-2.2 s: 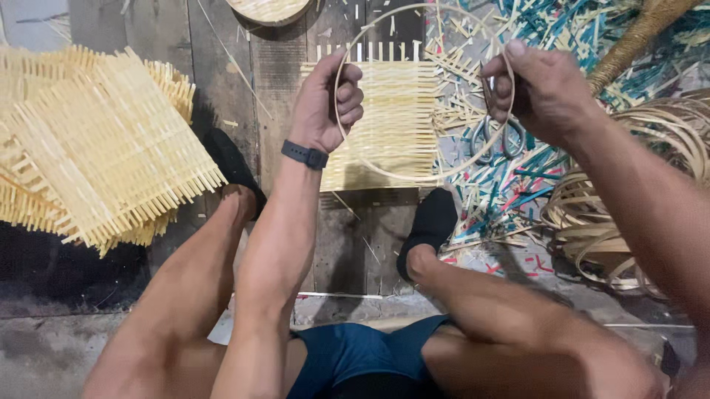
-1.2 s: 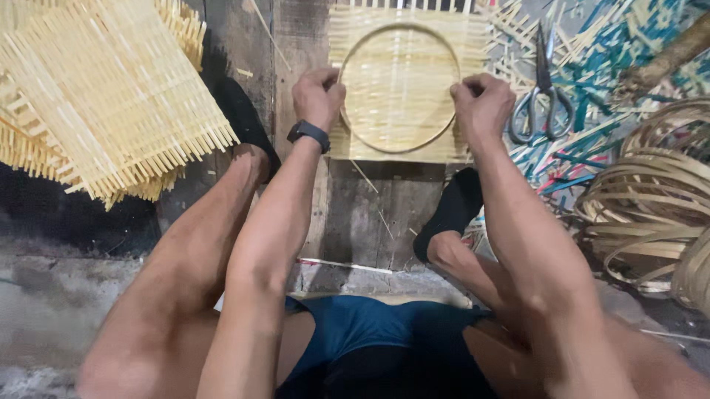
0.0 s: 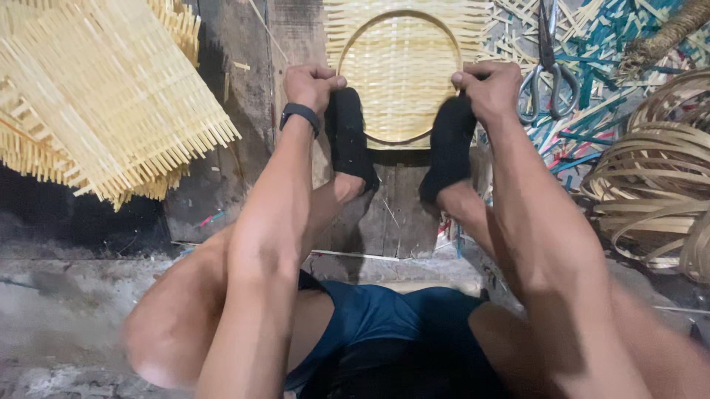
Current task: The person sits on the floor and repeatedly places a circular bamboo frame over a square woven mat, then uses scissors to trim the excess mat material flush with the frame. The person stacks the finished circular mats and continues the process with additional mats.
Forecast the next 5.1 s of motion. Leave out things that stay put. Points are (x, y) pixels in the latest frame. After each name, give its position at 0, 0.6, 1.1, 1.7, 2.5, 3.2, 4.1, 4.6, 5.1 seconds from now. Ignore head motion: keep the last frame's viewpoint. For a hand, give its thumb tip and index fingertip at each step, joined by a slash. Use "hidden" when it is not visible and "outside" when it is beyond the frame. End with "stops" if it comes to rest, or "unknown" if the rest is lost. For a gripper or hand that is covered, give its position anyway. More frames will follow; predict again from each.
thin circular bamboo hoop: (399, 78) (416, 76) (417, 74) (408, 82) (405, 84) (404, 80) (435, 102) (419, 69) (424, 53)
woven bamboo mat: (404, 71) (417, 72) (418, 72) (407, 88) (404, 88) (401, 86) (432, 95) (417, 69) (422, 54)
round wooden mold with block base: hidden hidden hidden hidden hidden hidden (429, 97) (418, 67) (421, 56)
left hand: (342, 82)/(333, 77) (409, 6)/(406, 4) (408, 2)/(404, 4) (409, 6)/(395, 25) (350, 59)/(351, 73) (345, 69)/(346, 83) (403, 158)/(411, 148) (323, 89)/(325, 79) (317, 79)/(318, 71)
right hand: (458, 78)/(463, 72) (389, 129)/(380, 89) (375, 122)/(374, 83) (437, 19)/(444, 40) (357, 20)/(388, 31) (347, 33)/(386, 34) (494, 99)/(513, 58) (389, 97)/(429, 21) (398, 95)/(441, 18)

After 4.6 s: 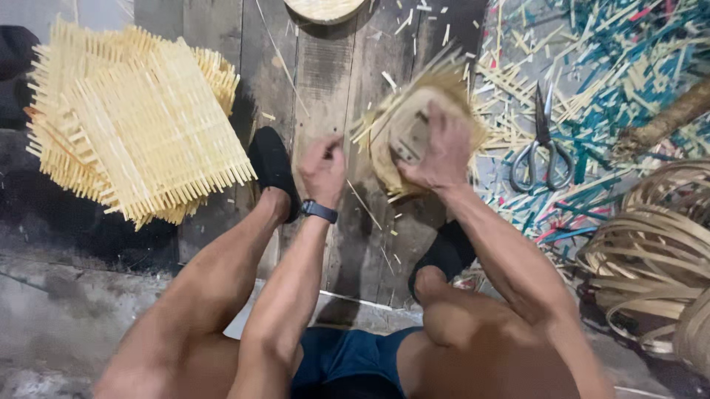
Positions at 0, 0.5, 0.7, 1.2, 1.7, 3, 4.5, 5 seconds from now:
thin circular bamboo hoop: (423, 135) (426, 124) (428, 140) (442, 145) (441, 144) (430, 151) stops
woven bamboo mat: (423, 133) (426, 122) (428, 139) (442, 145) (443, 144) (430, 154) stops
round wooden mold with block base: (422, 133) (423, 126) (425, 139) (443, 144) (443, 144) (434, 152) (431, 153) (427, 155)
large metal scissors: (543, 142) (543, 142) (543, 142) (557, 140) (551, 154) (496, 145) (496, 141) (488, 137)
left hand: (335, 145)/(337, 137) (331, 136)/(332, 129) (362, 129)/(361, 120) (471, 162)/(452, 117) (448, 174)/(434, 115) (432, 171)/(444, 125) (457, 173)/(441, 131) (441, 184)/(447, 147)
right hand: (395, 155)/(433, 97) (401, 155)/(441, 98) (404, 160)/(435, 104) (523, 171)/(563, 156) (527, 180)/(534, 183) (497, 160)/(519, 157) (496, 157)/(524, 146) (494, 155)/(512, 144)

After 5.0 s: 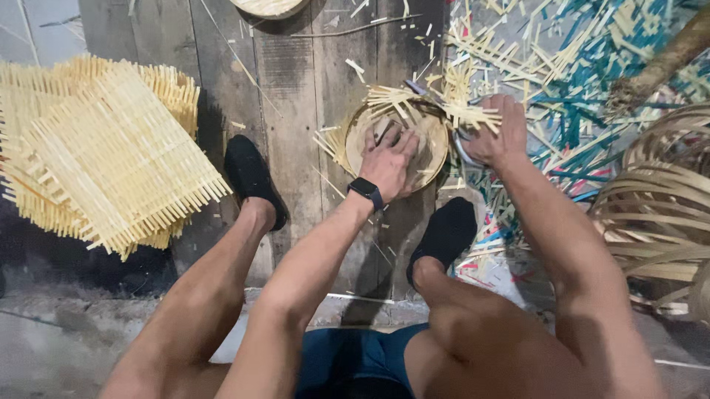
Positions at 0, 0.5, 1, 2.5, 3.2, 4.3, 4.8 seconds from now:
thin circular bamboo hoop: (395, 146) (389, 140) (394, 143) (388, 148) (392, 148) (405, 164) (405, 144)
woven bamboo mat: (395, 144) (389, 140) (394, 142) (388, 148) (392, 148) (405, 164) (405, 144)
round wooden mold with block base: (395, 147) (389, 141) (394, 143) (390, 149) (391, 150) (405, 164) (405, 144)
large metal scissors: (455, 120) (450, 114) (458, 122) (467, 124) (506, 116) (493, 117) (493, 117)
left hand: (413, 176)/(414, 135) (422, 149)/(381, 110) (412, 175)/(409, 117) (408, 181)/(415, 132) (381, 107)/(375, 97) (359, 157)/(350, 153) (380, 183)/(382, 187)
right hand: (470, 135)/(489, 121) (458, 121)/(478, 104) (475, 142)/(502, 138) (477, 134)/(490, 131) (488, 142)/(505, 125) (450, 165)/(451, 167) (442, 172)/(438, 176)

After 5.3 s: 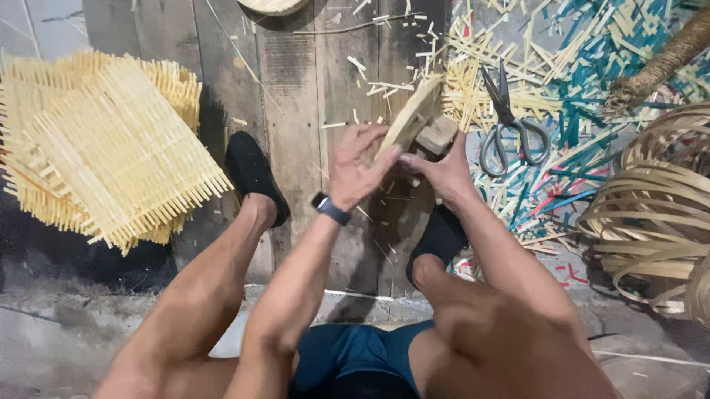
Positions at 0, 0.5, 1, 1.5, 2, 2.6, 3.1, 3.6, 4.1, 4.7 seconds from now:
thin circular bamboo hoop: (406, 124) (406, 112) (357, 112) (322, 30) outside outside outside stops
woven bamboo mat: (404, 122) (407, 110) (359, 112) (323, 31) outside outside outside stops
round wooden mold with block base: (426, 133) (423, 121) (488, 163) (417, 154) (420, 177) (419, 175) (366, 132) hidden hidden hidden
woven bamboo mat: (129, 153) (129, 153) (129, 153) (129, 153) (129, 153) (129, 153) (95, 165) (370, 123) stops
left hand: (395, 149)/(387, 125) (386, 99)/(389, 86) (339, 97)/(324, 84) (336, 99)/(345, 84) (272, 18)/outside (275, 17)/outside (169, 142)/(111, 127) (362, 192)/(380, 171) (322, 132)/(320, 128) (319, 126)/(312, 120)
right hand: (405, 161)/(430, 122) (403, 145)/(420, 121) (528, 178)/(494, 153) (433, 169)/(422, 160) (477, 173)/(455, 167) (459, 178)/(448, 176) (395, 159)/(384, 170) (452, 127)/(437, 130) (425, 139)/(431, 133) (423, 136)/(435, 131)

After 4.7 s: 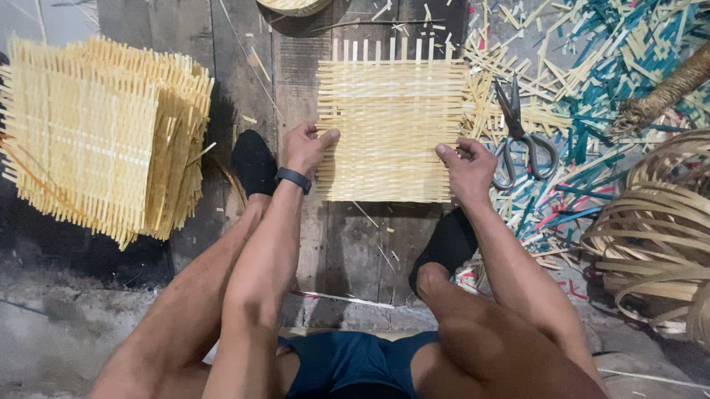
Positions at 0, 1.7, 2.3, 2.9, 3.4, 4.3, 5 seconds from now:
woven bamboo mat: (392, 127) (401, 129) (408, 135) stops
thin circular bamboo hoop: hidden outside outside outside outside (502, 144) (436, 192)
left hand: (336, 131)/(328, 124) (389, 192)/(390, 189) (426, 224)/(423, 213) (427, 222)/(427, 217) (464, 240)/(461, 233) (377, 142)/(393, 167) (346, 173)/(368, 177)
right hand: (440, 148)/(452, 144) outside outside outside outside outside (516, 130)/(508, 158)

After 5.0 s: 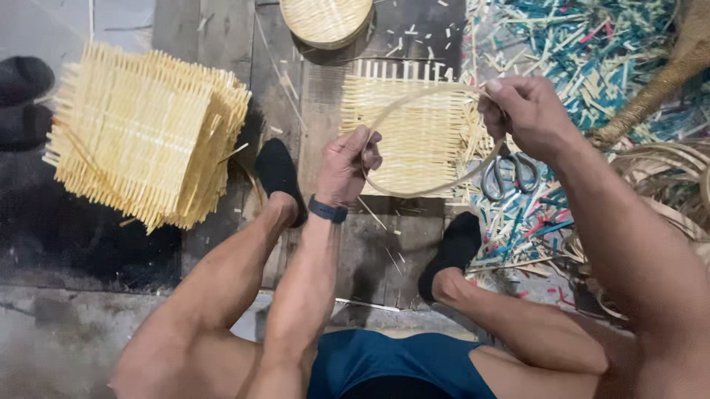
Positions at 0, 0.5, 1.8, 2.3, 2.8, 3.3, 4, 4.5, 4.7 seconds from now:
thin circular bamboo hoop: hidden hidden outside outside (453, 113) (421, 132) (415, 161) (397, 130) (398, 129)
left hand: (360, 129)/(377, 136) (374, 143)/(380, 153) (375, 135)/(374, 129) (398, 131)/(394, 122) (363, 97)/(382, 107) (363, 87)/(355, 111) (388, 105)/(373, 127) (349, 127)/(344, 115) (351, 132)/(347, 115)
right hand: (489, 81)/(484, 112) (473, 107)/(475, 132) (706, 181)/outside outside (541, 103)/(520, 105) (483, 80)/(496, 110) (452, 111)/(467, 135) (445, 124)/(449, 121) (444, 126)/(448, 123)

